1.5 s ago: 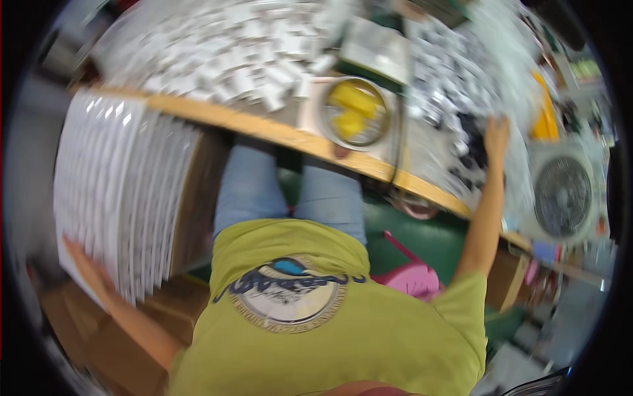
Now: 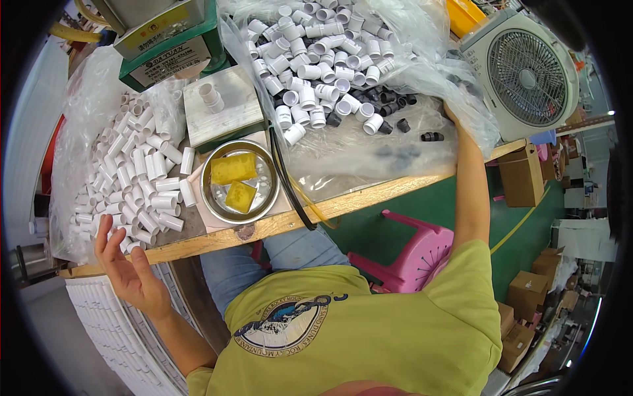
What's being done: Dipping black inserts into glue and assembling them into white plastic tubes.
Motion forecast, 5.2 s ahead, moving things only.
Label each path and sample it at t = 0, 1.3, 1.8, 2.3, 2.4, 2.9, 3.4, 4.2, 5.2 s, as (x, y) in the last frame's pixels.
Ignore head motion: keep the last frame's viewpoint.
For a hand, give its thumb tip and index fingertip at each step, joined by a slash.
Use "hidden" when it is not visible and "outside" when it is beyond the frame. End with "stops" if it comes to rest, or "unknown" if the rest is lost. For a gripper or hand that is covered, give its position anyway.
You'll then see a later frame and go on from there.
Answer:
white plastic tube: hidden hidden hidden hidden hidden hidden (186, 184) (171, 207) (218, 224)
black insert: hidden hidden hidden hidden hidden hidden (296, 142) hidden (231, 211)
pile of black inserts: (388, 104) (388, 104) (379, 125) (373, 124) stops
left hand: (131, 246)/(120, 228) (153, 252)/(150, 242) (149, 252)/(147, 242) (148, 251)/(147, 241) (151, 248)/(149, 237) (161, 236)/(156, 229) (194, 196)/(182, 189) (178, 217)/(167, 198) (220, 233)/(207, 211)
right hand: (449, 89)/(455, 82) (427, 74)/(425, 69) (385, 90)/(379, 77) (364, 194)/(359, 182) (355, 210)/(350, 195) (357, 135)/(359, 123) (307, 151)/(303, 133) (361, 98)/(359, 73) (244, 217)/(237, 205)

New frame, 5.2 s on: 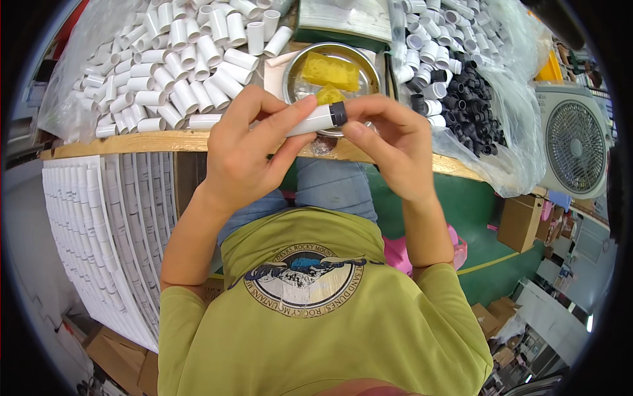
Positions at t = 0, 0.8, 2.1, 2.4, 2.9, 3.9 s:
white plastic tube: (311, 121) (333, 103) hidden hidden hidden hidden
black insert: (338, 113) (362, 101) hidden hidden hidden hidden
left hand: (299, 134)/(312, 99) (331, 119)/(333, 89) (342, 93)/(327, 78) (302, 31)/(294, 12) (312, 11)/(314, 10) (321, 20)/(320, 16)
right hand: (351, 126)/(348, 108) (409, 102)/(408, 74) (418, 93)/(416, 73) (430, 114)/(434, 95) (431, 111)/(443, 105) (454, 60)/(441, 50)

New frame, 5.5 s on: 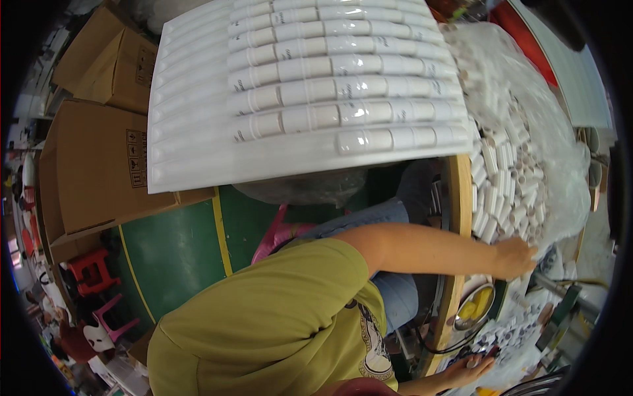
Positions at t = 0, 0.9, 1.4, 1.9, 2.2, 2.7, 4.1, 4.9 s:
white tube with cap: hidden (493, 268) (490, 280) (491, 297) (481, 316) (498, 306) (509, 262) (500, 279)
white plastic tube: hidden (522, 300) (522, 300) (522, 300) (522, 300) (522, 300) (520, 273) (511, 291)
white plastic tube: hidden (496, 286) (495, 298) (495, 315) (488, 326) (497, 320) (523, 302) (523, 302)
black insert: hidden (487, 302) (498, 314) (492, 320) (482, 331) hidden hidden hidden
black insert: hidden hidden hidden hidden hidden hidden (464, 334) (489, 308)
white plastic cap: hidden hidden (483, 338) (486, 340) (476, 335) (491, 330) (519, 301) (519, 301)
left hand: (523, 270)/(519, 264) (489, 291)/(499, 278) (486, 301)/(499, 291) (483, 317)/(497, 311) (476, 325)/(491, 323) (490, 318)/(508, 315) (504, 268)/(518, 262) (493, 303)/(506, 290)
right hand: (490, 356)/(496, 352) (483, 310)/(485, 308) (498, 323)/(498, 314) (483, 325)/(500, 323) (468, 322)/(500, 316) (483, 327)/(504, 315) (460, 340)/(468, 336) (483, 315)/(489, 314)

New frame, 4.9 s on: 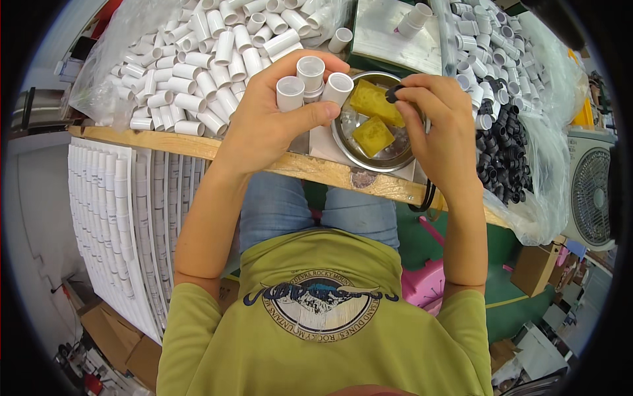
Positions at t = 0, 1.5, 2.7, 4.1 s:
white tube with cap: (290, 94) (353, 117) (328, 207) hidden
white plastic tube: (311, 75) (377, 106) (342, 192) hidden
white plastic tube: (415, 20) (415, 20) (365, 169) hidden
white plastic tube: (336, 92) (384, 144) hidden (410, 25)
left hand: (340, 110)/(340, 70) (392, 144)/(389, 120) (321, 188)/(330, 169) (94, 209)/(78, 199)
right hand: (406, 108)/(406, 98) (421, 152)/(418, 115) (444, 150)/(444, 140) (470, 133)/(468, 116)

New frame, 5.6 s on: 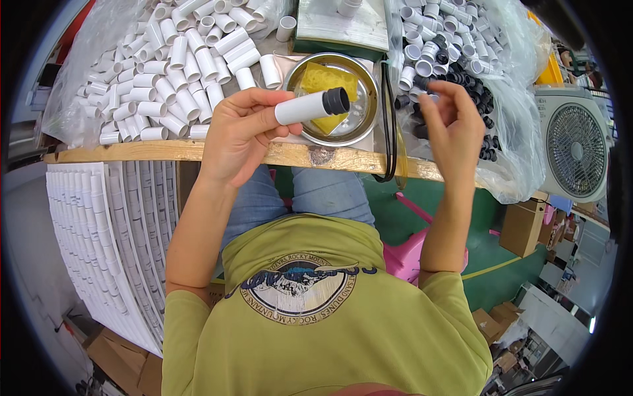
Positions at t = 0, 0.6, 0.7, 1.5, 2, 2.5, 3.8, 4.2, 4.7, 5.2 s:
white plastic tube: (349, 6) (349, 6) (349, 6) (331, 83) (314, 161) (333, 147) (334, 256) (252, 38) (247, 33) (297, 133)
white plastic tube: (301, 109) (359, 81) (366, 81) (360, 0) stops
white plastic tube: hidden hidden hidden hidden hidden hidden hidden hidden (277, 29) (329, 82)
black insert: (336, 101) (391, 81) (394, 82) hidden hidden hidden hidden hidden hidden hidden
black insert: hidden hidden hidden hidden hidden hidden hidden (403, 106) (352, 81) (350, 75)
left hand: (279, 111)/(288, 96) (332, 78)/(341, 68) (335, 75)/(346, 63) (326, 3)/outside (291, 170)/(312, 142) (314, 174)/(324, 136) (324, 264)/(338, 236) (272, 59)/(270, 33) (272, 40)/(268, 25) (308, 102)/(318, 73)
right hand: (416, 107)/(428, 90) (408, 94)/(415, 70) (393, 94)/(392, 61) (353, 21)/(366, 17) (319, 164)/(323, 115) (334, 159)/(341, 130) (352, 264)/(352, 246) (405, 114)/(403, 94) (366, 91)/(365, 80) (360, 85)/(353, 79)

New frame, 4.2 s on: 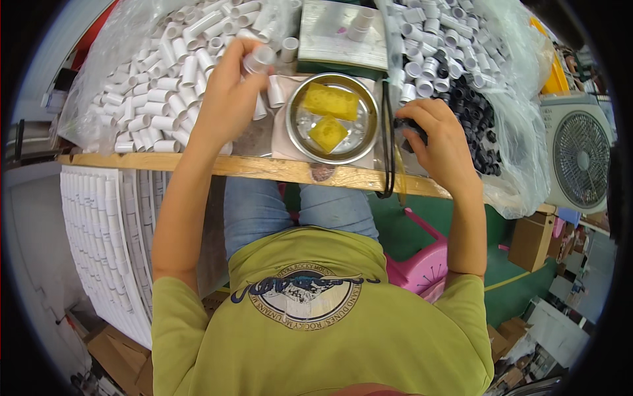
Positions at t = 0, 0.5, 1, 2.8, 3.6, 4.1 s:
white plastic tube: (258, 59) (254, 54) (296, 150) (330, 4) (322, 98) (281, 107)
white plastic tube: (362, 23) (362, 23) (362, 23) (344, 3) (364, 115) (299, 76)
white plastic tube: hidden (278, 50) (323, 103) (360, 9) (354, 17) (354, 17)
black insert: (404, 124) (353, 100) (349, 95) hidden hidden hidden
left hand: (277, 79)/(276, 54) (278, 61)/(274, 45) (310, 121)/(318, 94) (349, 28)/(348, 9) (355, 120)/(364, 112) (306, 113)/(300, 79)
right hand: (406, 131)/(403, 111) (367, 109)/(365, 99) (358, 105)/(352, 98) (353, 35)/(368, 17) (386, 104)/(373, 76) (400, 120)/(407, 100)

